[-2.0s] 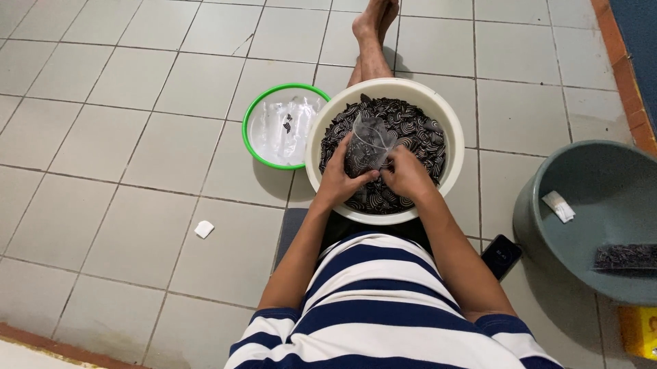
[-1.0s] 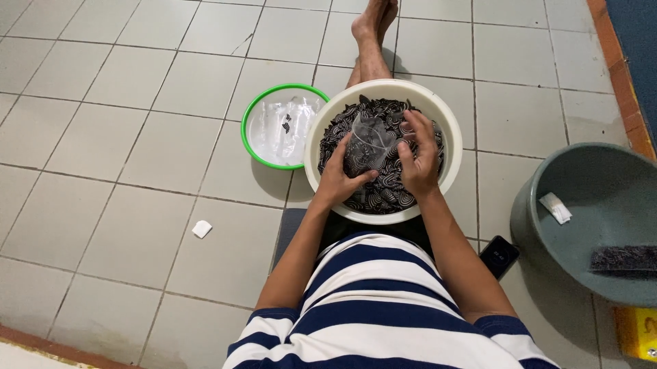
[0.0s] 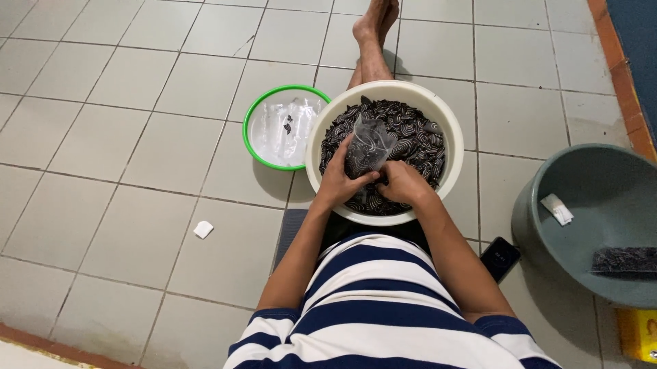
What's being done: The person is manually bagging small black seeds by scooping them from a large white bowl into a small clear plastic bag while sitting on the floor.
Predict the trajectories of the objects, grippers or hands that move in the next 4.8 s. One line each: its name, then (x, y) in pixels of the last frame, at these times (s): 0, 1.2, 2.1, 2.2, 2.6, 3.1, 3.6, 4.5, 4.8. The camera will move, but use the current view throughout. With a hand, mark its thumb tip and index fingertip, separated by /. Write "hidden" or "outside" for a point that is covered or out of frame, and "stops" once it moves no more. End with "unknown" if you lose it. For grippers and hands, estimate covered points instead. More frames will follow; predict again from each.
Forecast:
right hand: (380, 190)/(382, 185) (407, 138)/(404, 134) (404, 153)/(399, 137) (391, 168)/(387, 160) (380, 189)/(390, 193) (393, 141)/(395, 135) (406, 132)/(398, 122) (375, 185)/(384, 184) (395, 144)/(392, 141)

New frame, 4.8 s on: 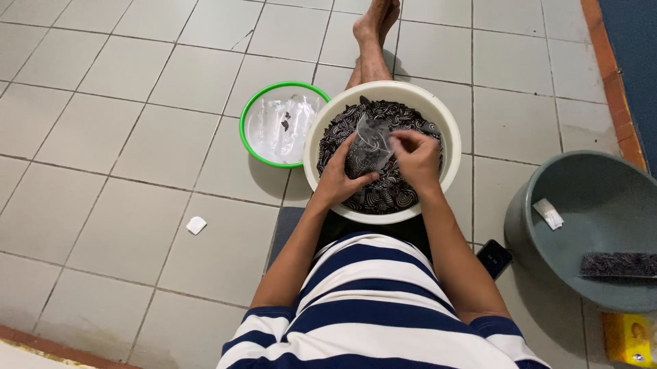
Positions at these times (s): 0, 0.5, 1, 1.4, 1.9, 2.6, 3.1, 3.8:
right hand: (393, 142)/(390, 139) (383, 124)/(379, 120) (390, 175)/(394, 168) (389, 178)/(390, 177) (405, 134)/(398, 123) (385, 179)/(388, 171) (378, 183)/(382, 180) (387, 178)/(392, 180)

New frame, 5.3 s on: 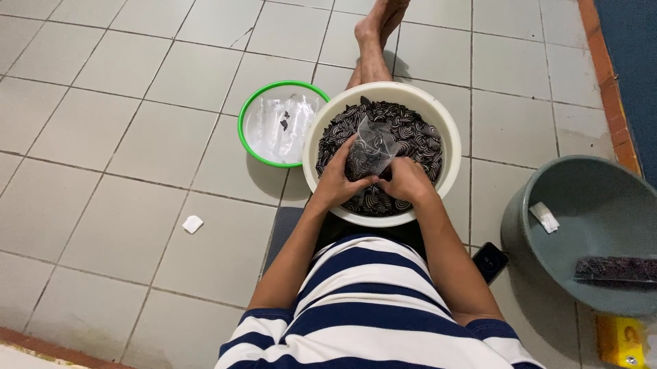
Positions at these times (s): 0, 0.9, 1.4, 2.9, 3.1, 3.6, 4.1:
right hand: (382, 184)/(386, 183) (374, 184)/(380, 182) (402, 145)/(394, 141) (387, 182)/(387, 170) (386, 182)/(387, 171) (389, 170)/(392, 168) (399, 154)/(383, 127)

